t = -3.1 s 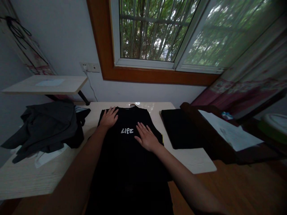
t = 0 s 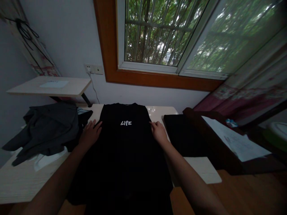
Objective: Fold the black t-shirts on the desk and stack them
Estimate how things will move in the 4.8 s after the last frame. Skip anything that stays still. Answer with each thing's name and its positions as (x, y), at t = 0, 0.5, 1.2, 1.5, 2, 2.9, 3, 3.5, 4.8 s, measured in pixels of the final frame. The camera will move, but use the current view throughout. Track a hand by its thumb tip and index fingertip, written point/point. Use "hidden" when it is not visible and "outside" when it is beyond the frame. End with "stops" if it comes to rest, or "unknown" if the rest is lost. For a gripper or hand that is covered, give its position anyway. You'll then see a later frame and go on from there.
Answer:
black sleeveless t-shirt with white lettering: (126, 140) (126, 138) (126, 137) (127, 137) (126, 136) (126, 133) (126, 133) (127, 135) (125, 137)
left hand: (100, 129)/(102, 122) (101, 125)/(103, 119) (102, 122)/(103, 115) (102, 127)/(102, 120) (101, 124)/(103, 118) (111, 123)/(113, 115) (119, 124)/(120, 117) (109, 136)/(111, 128) (78, 140)/(80, 133)
right hand: (152, 126)/(150, 122) (151, 123)/(149, 119) (153, 122)/(151, 118) (152, 123)/(151, 120) (152, 123)/(150, 119) (138, 119)/(139, 113) (131, 123)/(133, 116) (153, 133)/(153, 127) (158, 135)/(154, 129)

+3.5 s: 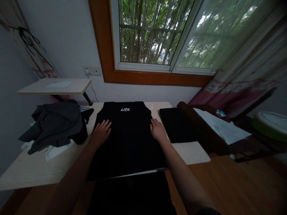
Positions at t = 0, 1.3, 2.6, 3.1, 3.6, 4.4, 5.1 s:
left hand: (110, 130)/(112, 123) (83, 132)/(84, 127) (88, 132)/(88, 130) (93, 134)/(95, 132) (97, 136)/(101, 134) (98, 137)/(102, 134) (105, 125)/(105, 121)
right hand: (150, 125)/(151, 120) (155, 127)/(151, 122) (162, 123)/(156, 124) (154, 127)/(152, 126) (154, 128)/(151, 127) (153, 128)/(150, 125) (148, 123)/(149, 118)

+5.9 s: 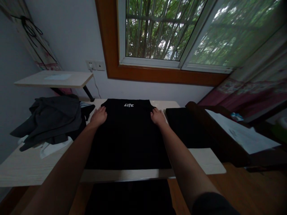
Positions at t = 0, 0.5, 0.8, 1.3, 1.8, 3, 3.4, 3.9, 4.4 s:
black sleeveless t-shirt with white lettering: (129, 124) (129, 124) (129, 124) (125, 128) (125, 131) (126, 126) (126, 126) (125, 126) (124, 128)
left hand: (105, 113)/(106, 108) (106, 113)/(106, 107) (104, 115)/(105, 110) (99, 127)/(100, 121) (98, 126)/(99, 120) (102, 111)/(102, 107) (101, 114)/(101, 110) (102, 139)/(106, 136) (103, 167)/(107, 160)
right hand: (151, 113)/(152, 111) (151, 112)/(152, 110) (152, 114)/(153, 110) (153, 123)/(153, 118) (155, 123)/(153, 119) (150, 110)/(151, 107) (151, 113)/(152, 109) (156, 129)/(152, 125) (157, 140)/(153, 139)

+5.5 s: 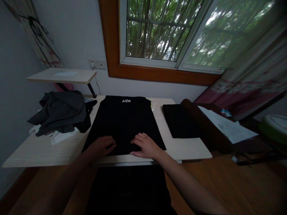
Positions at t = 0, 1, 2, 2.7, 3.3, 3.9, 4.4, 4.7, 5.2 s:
left hand: (114, 146)/(115, 146) (97, 151)/(102, 150) (99, 150)/(98, 154) (98, 134)/(99, 133) (101, 139)/(107, 134) (102, 139)/(104, 138) (101, 139)/(103, 140) (102, 142)/(103, 142) (118, 132)/(120, 125)
right hand: (132, 153)/(132, 144) (169, 148)/(167, 147) (166, 139)/(166, 142) (161, 128)/(161, 129) (162, 129)/(163, 129) (157, 124)/(159, 124) (161, 124)/(162, 124) (161, 124)/(162, 124) (138, 123)/(138, 116)

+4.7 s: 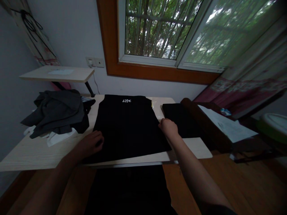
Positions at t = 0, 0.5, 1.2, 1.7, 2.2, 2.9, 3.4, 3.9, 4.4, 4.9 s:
left hand: (100, 143)/(102, 144) (117, 132)/(119, 125) (110, 131)/(110, 123) (100, 132)/(102, 125) (100, 134)/(104, 129) (98, 134)/(100, 130) (112, 115)/(111, 110) (111, 117)/(112, 113) stops
right hand: (161, 124)/(162, 124) (137, 123)/(138, 116) (153, 124)/(156, 117) (159, 127)/(160, 122) (163, 132)/(161, 127) (161, 133)/(159, 128) (142, 115)/(146, 110) (154, 113)/(153, 110) (157, 114)/(154, 111) (156, 113)/(156, 113)

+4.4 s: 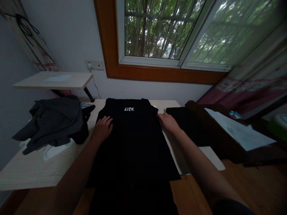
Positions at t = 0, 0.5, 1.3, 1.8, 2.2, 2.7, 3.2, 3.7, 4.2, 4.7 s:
left hand: (112, 125)/(112, 119) (112, 126)/(114, 120) (113, 127)/(115, 122) (113, 127)/(115, 122) (113, 127)/(115, 122) (126, 122)/(128, 117) (139, 113)/(141, 110) (136, 111)/(141, 109) (132, 112)/(136, 109) (125, 123)/(128, 116)
right hand: (161, 120)/(157, 117) (160, 119)/(160, 119) (153, 112)/(153, 111) (146, 110)/(146, 110) (150, 116)/(152, 112) (154, 118)/(153, 115) (155, 118)/(153, 114) (155, 117)/(154, 113) (157, 117)/(155, 113) (150, 119)/(148, 114)

